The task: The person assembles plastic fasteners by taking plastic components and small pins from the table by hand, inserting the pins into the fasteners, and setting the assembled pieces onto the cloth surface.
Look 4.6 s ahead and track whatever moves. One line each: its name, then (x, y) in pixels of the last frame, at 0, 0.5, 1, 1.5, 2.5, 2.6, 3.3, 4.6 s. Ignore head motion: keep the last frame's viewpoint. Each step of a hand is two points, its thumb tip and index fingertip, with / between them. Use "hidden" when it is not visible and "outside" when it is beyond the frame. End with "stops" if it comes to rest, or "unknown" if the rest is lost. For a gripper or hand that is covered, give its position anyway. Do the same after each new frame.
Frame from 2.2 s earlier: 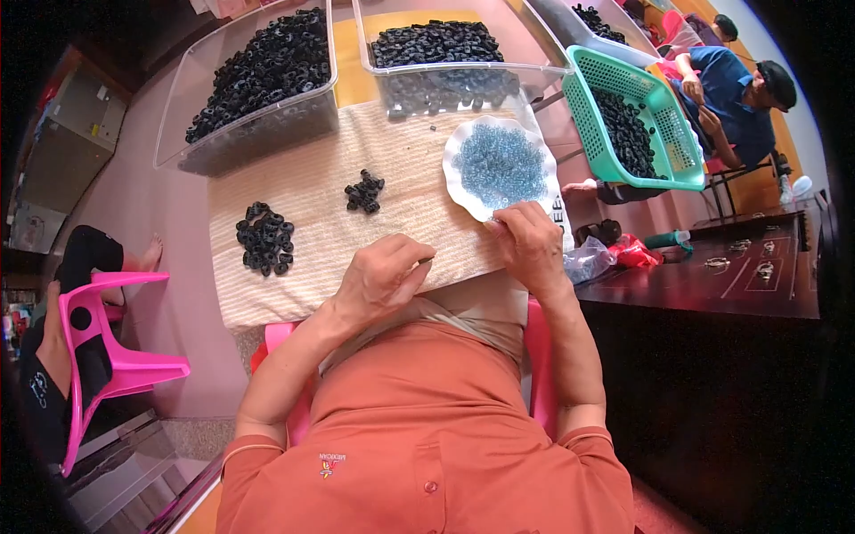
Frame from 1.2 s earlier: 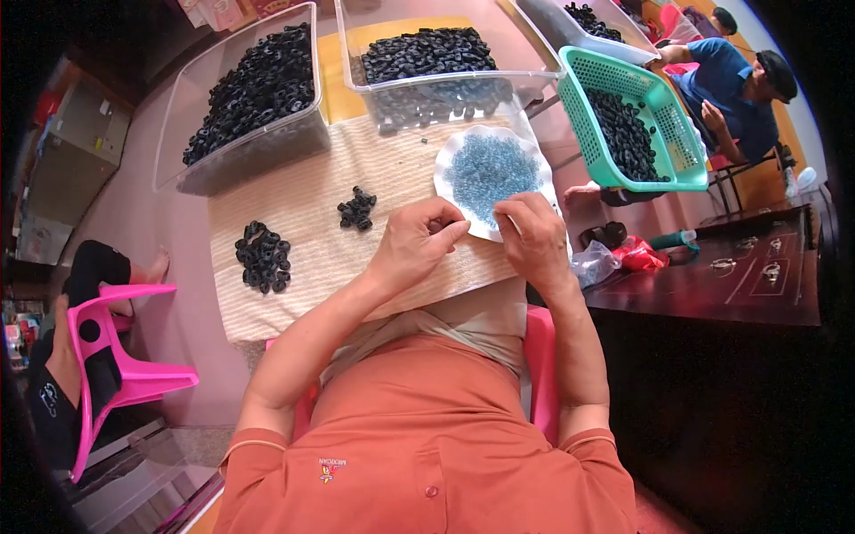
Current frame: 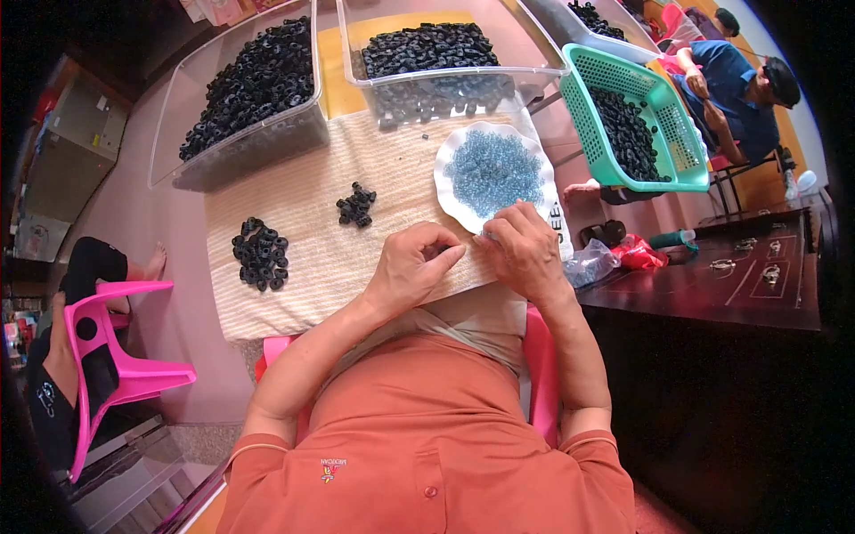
black oval plastic fastener shell: hidden hidden hidden hidden hidden hidden (473, 235) (427, 256)
left hand: (458, 251)/(454, 247) (466, 243)/(461, 239) (483, 225)/(481, 211) (487, 219)/(487, 210) (476, 210)/(473, 215) (477, 212)/(473, 215) (465, 239)/(469, 231) (433, 263)/(428, 246)
right hand: (486, 239)/(492, 232) (490, 228)/(498, 225) (496, 214)/(496, 200) (495, 211)/(495, 202) (496, 209)/(497, 198) (495, 211)/(496, 199) (483, 222)/(478, 223) (433, 257)/(432, 247)

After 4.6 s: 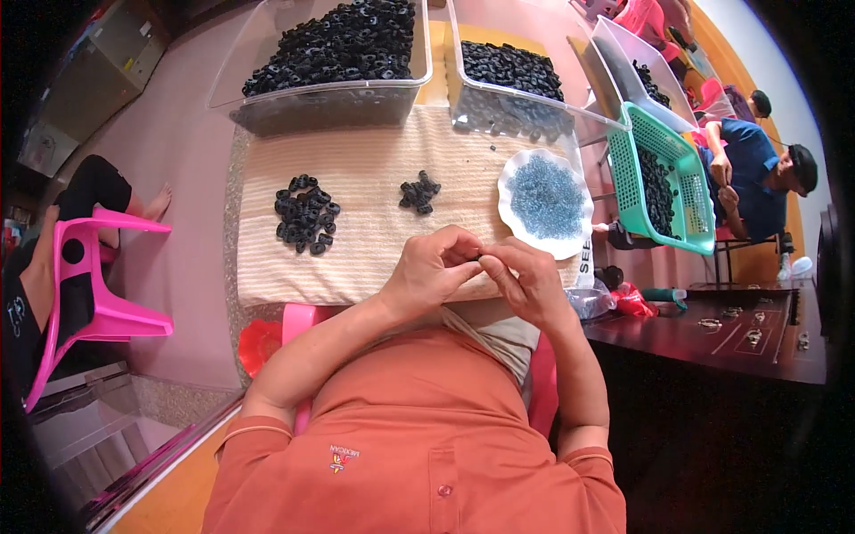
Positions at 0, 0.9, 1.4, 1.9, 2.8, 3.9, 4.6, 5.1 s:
black oval plastic fastener shell: (477, 256) (452, 243) (454, 246) (454, 251) (453, 266) hidden hidden hidden
black oval plastic fastener shell: hidden hidden (459, 237) (455, 248) (455, 265) hidden hidden hidden
left hand: (479, 265)/(478, 248) (453, 251)/(448, 234) (453, 252)/(453, 241) (452, 256)/(454, 244) (453, 272)/(443, 264) (447, 261)/(441, 250) (529, 72)/(535, 52) (417, 168)/(422, 156)
right hand: (485, 258)/(486, 249) (451, 203)/(448, 188) (462, 241)/(460, 235) (460, 251)/(462, 244) (463, 268)/(462, 263) (449, 271)/(452, 258) (471, 268)/(480, 251) (469, 271)/(474, 261)

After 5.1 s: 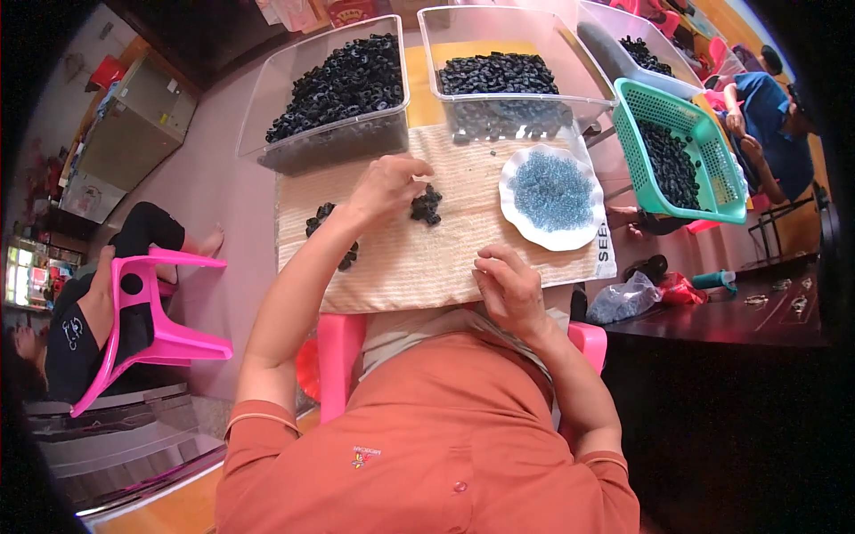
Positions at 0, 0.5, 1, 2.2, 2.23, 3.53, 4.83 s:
black oval plastic fastener shell: hidden hidden (433, 222) (463, 249) stops
left hand: (424, 183)/(428, 172) (436, 212)/(435, 195) (434, 232)/(431, 217) (459, 255)/(457, 245) (459, 257)/(458, 247) (461, 262)/(458, 254) (470, 258)/(474, 247)
right hand: (481, 271)/(482, 261) (483, 270)/(483, 262) (483, 272)/(483, 265) (538, 249)/(545, 233) (537, 250)/(543, 231) (539, 254)/(543, 242) (554, 233)/(553, 221)

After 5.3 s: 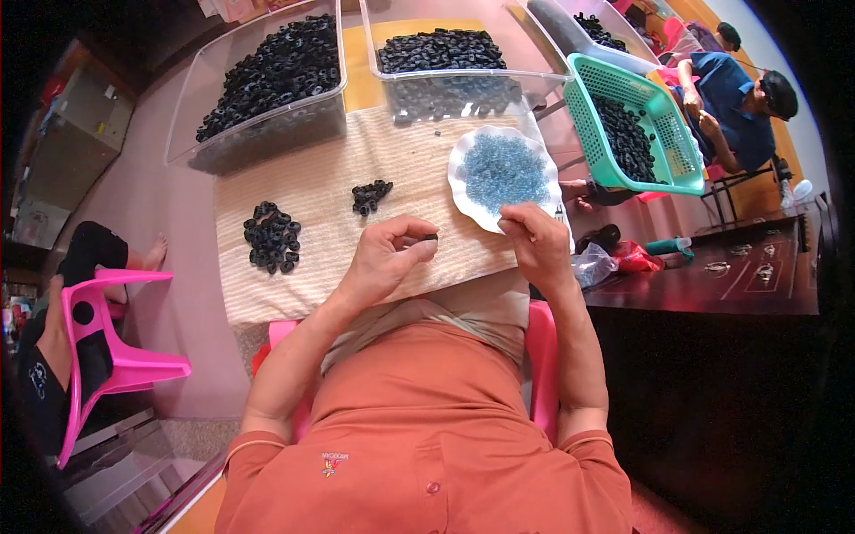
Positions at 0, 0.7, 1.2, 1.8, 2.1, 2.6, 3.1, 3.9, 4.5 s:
black oval plastic fastener shell: (430, 236) (432, 237) (426, 240) (420, 245) (416, 247) (414, 243) (414, 240) stops
left hand: (431, 246)/(435, 234) (424, 234)/(426, 225) (428, 241)/(426, 236) (419, 257)/(414, 251) (415, 254)/(408, 245) (415, 250)/(409, 245) (413, 246)/(407, 242) (407, 238)/(406, 231) (408, 241)/(409, 232)
right hand: (504, 222)/(506, 212) (447, 245)/(449, 240) (441, 251)/(442, 244) (433, 266)/(424, 247) (413, 216)/(404, 196) (406, 200)/(395, 188) (417, 205)/(404, 186) (411, 222)/(409, 226) (412, 228)/(415, 228)

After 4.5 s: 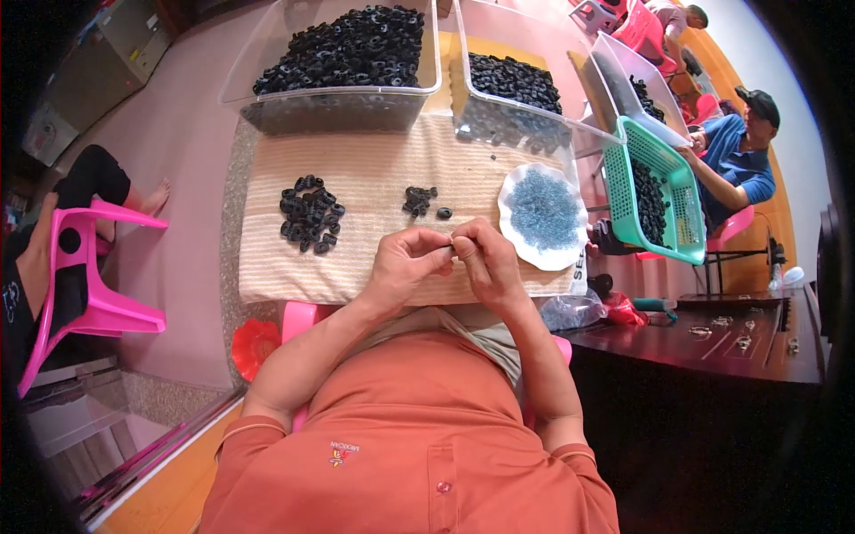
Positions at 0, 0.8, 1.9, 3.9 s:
black oval plastic fastener shell: (452, 246) (456, 247) (453, 264) hidden
left hand: (449, 251)/(449, 243) (451, 258)/(452, 244) (450, 271)/(443, 266) (501, 116)/(502, 99)
right hand: (456, 240)/(457, 240) (461, 251)/(461, 243) (461, 270)/(462, 266) (478, 260)/(488, 248)

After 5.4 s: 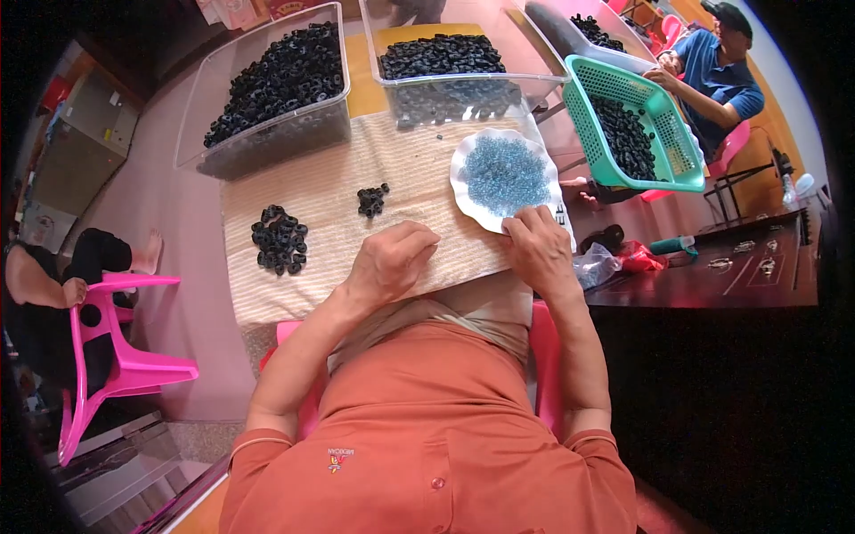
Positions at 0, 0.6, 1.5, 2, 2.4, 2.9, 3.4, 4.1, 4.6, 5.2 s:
black oval plastic fastener shell: hidden (437, 241) hidden hidden hidden hidden hidden hidden (452, 250) (449, 259)
left hand: (432, 248)/(433, 241) (431, 247)/(436, 238) (474, 223)/(472, 219) (480, 217)/(477, 213) (484, 216)/(479, 213) (484, 216)/(477, 213) (469, 212)/(463, 211) (454, 232)/(454, 226) (455, 255)/(454, 245) (450, 264)/(449, 253)
right hand: (510, 238)/(510, 227) (516, 233)/(512, 221) (497, 225)/(496, 216) (489, 229)/(486, 223) (491, 225)/(491, 219) (494, 230)/(495, 224) (491, 225)/(493, 207) (478, 233)/(481, 225) (461, 255)/(460, 249) (456, 256)/(456, 254)

